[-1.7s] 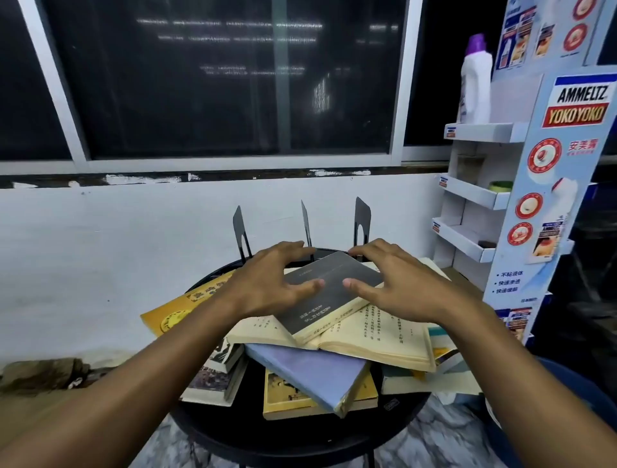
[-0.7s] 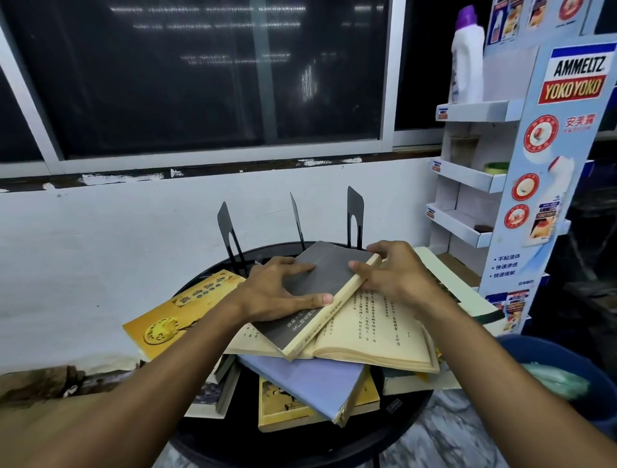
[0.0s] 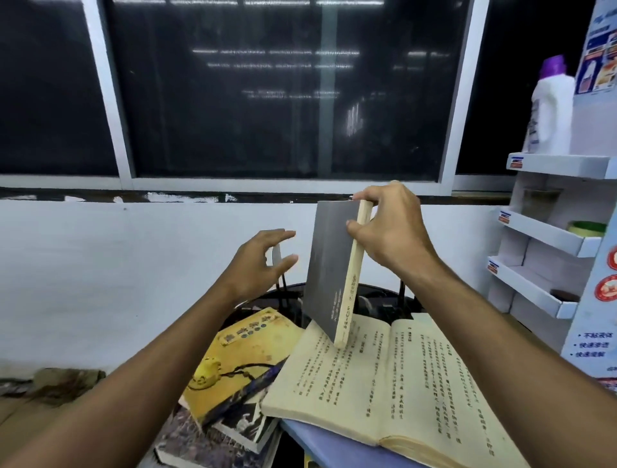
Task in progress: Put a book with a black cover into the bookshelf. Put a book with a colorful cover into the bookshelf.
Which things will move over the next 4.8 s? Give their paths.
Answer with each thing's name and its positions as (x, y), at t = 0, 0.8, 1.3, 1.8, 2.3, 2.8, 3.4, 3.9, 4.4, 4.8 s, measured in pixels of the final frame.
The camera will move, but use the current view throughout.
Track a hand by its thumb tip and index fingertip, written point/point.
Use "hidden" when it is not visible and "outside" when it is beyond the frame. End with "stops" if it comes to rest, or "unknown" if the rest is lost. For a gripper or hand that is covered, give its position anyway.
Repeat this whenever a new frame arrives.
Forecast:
black-covered book: (335, 270) (295, 260) (303, 258) (286, 267) (282, 273) (280, 272) (289, 277) (323, 285) stops
left hand: (293, 259)/(291, 231) (276, 264)/(275, 241) (276, 265)/(274, 241) (276, 275)/(280, 241) (285, 283)/(283, 239) (284, 282)/(283, 246) (288, 287)/(276, 258) (334, 327)/(327, 304) (343, 333)/(331, 313) (349, 283)/(347, 275)
right hand: (350, 217)/(356, 193) (308, 237)/(309, 222) (319, 235)/(319, 221) (290, 249)/(294, 235) (279, 253)/(279, 240) (278, 250)/(279, 245) (318, 281)/(319, 258) (414, 351)/(408, 321) (428, 362)/(421, 334) (439, 365)/(428, 335)

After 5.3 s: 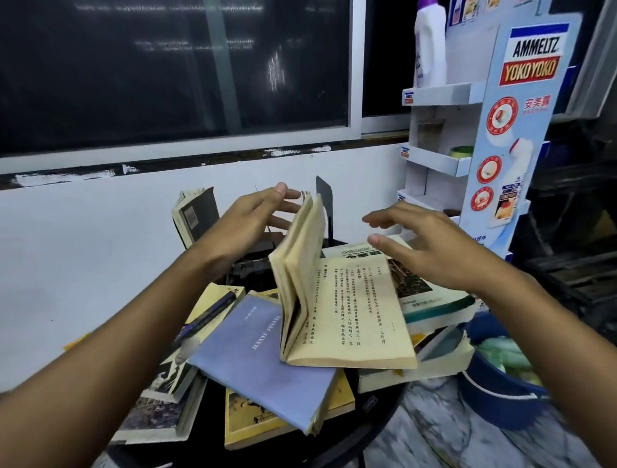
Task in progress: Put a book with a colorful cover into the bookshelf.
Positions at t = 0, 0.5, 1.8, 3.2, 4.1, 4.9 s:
black-covered book: (197, 222) (197, 222) (197, 222) (197, 222) (193, 234) (183, 229)
colorful-covered paperback: (323, 304) (348, 307) (304, 234) (355, 238) (225, 217) (204, 229)
left hand: (282, 189)/(299, 196) (321, 279)/(316, 261) (271, 249)/(260, 201) (357, 259)/(338, 200) (192, 233)/(180, 198) (194, 243)/(187, 202)
right hand: (372, 237)/(362, 218) (382, 277)/(380, 262) (339, 227)/(332, 186) (359, 194)/(370, 151) (225, 180)/(224, 154) (206, 216)/(210, 201)

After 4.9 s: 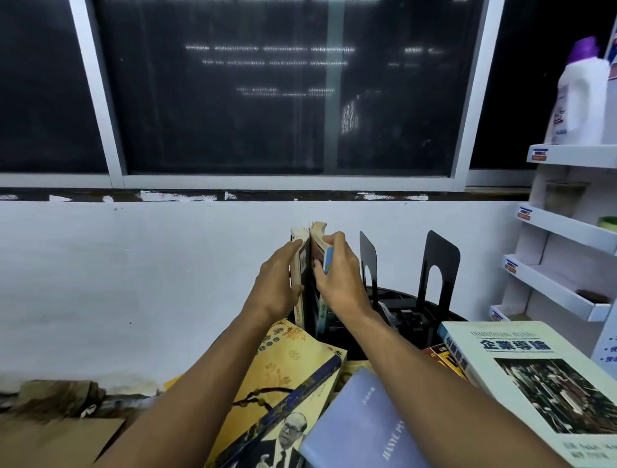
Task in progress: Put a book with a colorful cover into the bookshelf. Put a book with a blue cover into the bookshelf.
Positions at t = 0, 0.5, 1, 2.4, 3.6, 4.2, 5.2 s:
black-covered book: (300, 275) (301, 276) (298, 278) (314, 289) stops
colorful-covered paperback: (321, 278) (319, 280) (310, 280) (394, 348) stops
thick blue dictionary: (366, 429) (366, 429) (366, 429) (394, 434) (399, 422) (359, 364) (389, 376)
left hand: (298, 287)/(299, 242) (299, 289)/(302, 242) (305, 286)/(298, 235) outside/(359, 406) outside/(354, 389) (361, 409)/(368, 342) outside/(371, 338)
right hand: (317, 262)/(325, 246) (315, 280)/(314, 239) (307, 283)/(304, 244) (414, 433)/(394, 375) (420, 442)/(401, 360) (410, 384)/(426, 299) (427, 443)/(447, 309)

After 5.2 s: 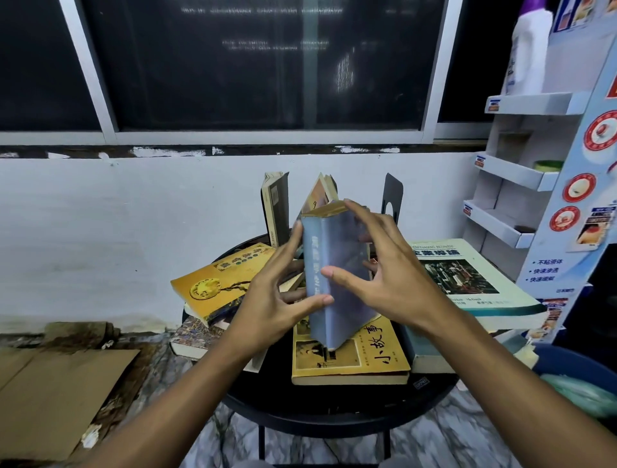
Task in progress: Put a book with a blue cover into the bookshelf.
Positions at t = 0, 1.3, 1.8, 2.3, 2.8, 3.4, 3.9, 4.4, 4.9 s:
black-covered book: (277, 209) (277, 209) (277, 209) (277, 209) (269, 210) (263, 196) (263, 196) (263, 202) (263, 202)
colorful-covered paperback: (319, 196) (325, 203) (322, 201) (300, 204) (284, 207) (279, 207) stops
thick blue dictionary: (337, 275) (392, 270) (385, 257) (345, 220) (309, 206) (298, 212) (298, 218) stops
left hand: (331, 299)/(305, 223) (326, 227)/(333, 197) (327, 209)/(337, 194) (297, 205)/(302, 184) (281, 204)/(278, 184) (282, 206)/(280, 179) (280, 205)/(278, 180) (280, 206)/(279, 179) (279, 211)/(278, 179)
right hand: (329, 271)/(349, 199) (392, 243)/(404, 206) (383, 228)/(394, 195) (344, 196)/(354, 165) (306, 190)/(314, 161) (293, 203)/(304, 181) (289, 211)/(299, 186) (295, 217)/(293, 187) (295, 217)/(289, 188)

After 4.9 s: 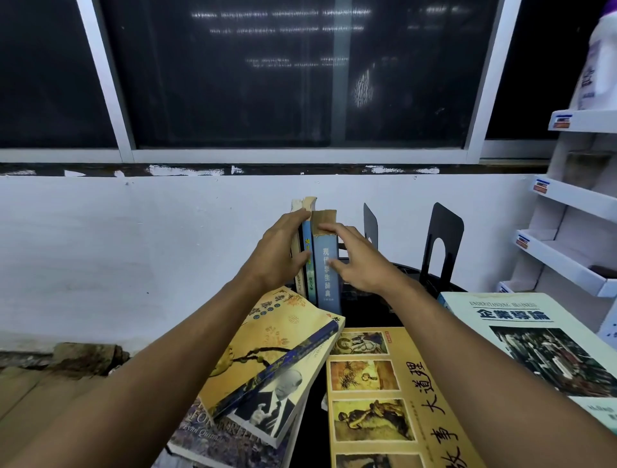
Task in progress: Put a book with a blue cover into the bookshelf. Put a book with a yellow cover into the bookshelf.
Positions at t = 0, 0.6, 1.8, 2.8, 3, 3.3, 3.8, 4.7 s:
yellow book with dark blue spine: (270, 347) (257, 349) (254, 375) (386, 270) (385, 272) (376, 263) (352, 251) (347, 255)
left hand: (308, 252)/(308, 212) (285, 316)/(285, 285) (275, 370)/(255, 323) (334, 249)/(327, 209) (329, 253)/(328, 221) (321, 251)/(318, 221) stops
right hand: (327, 259)/(321, 223) (314, 326)/(327, 288) (302, 335)/(318, 296) (383, 214)/(393, 176) (385, 220)/(393, 184) (375, 215)/(384, 185) (352, 226)/(357, 202) (346, 238)/(347, 220)

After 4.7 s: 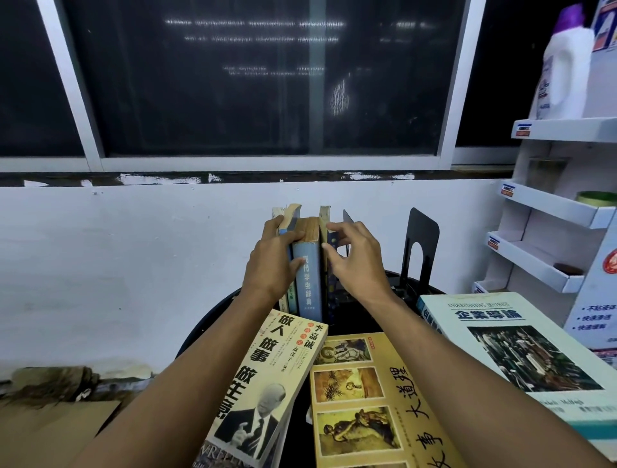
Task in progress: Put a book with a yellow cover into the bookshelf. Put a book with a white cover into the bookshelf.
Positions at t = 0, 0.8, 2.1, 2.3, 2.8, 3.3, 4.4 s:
cream-white book with man's portrait: (265, 381) (265, 381) (245, 380) (251, 382) (261, 378) (268, 329) (360, 358)
left hand: (303, 259)/(299, 230) (302, 259)/(298, 232) (260, 358)/(258, 328) (261, 362)/(252, 331) (261, 368)/(243, 327) (233, 324)/(231, 281) (392, 378)/(365, 293)
right hand: (326, 245)/(327, 226) (329, 261)/(319, 226) (282, 369)/(310, 328) (280, 371)/(308, 325) (290, 361)/(301, 308) (302, 321)/(293, 269) (370, 291)/(386, 243)

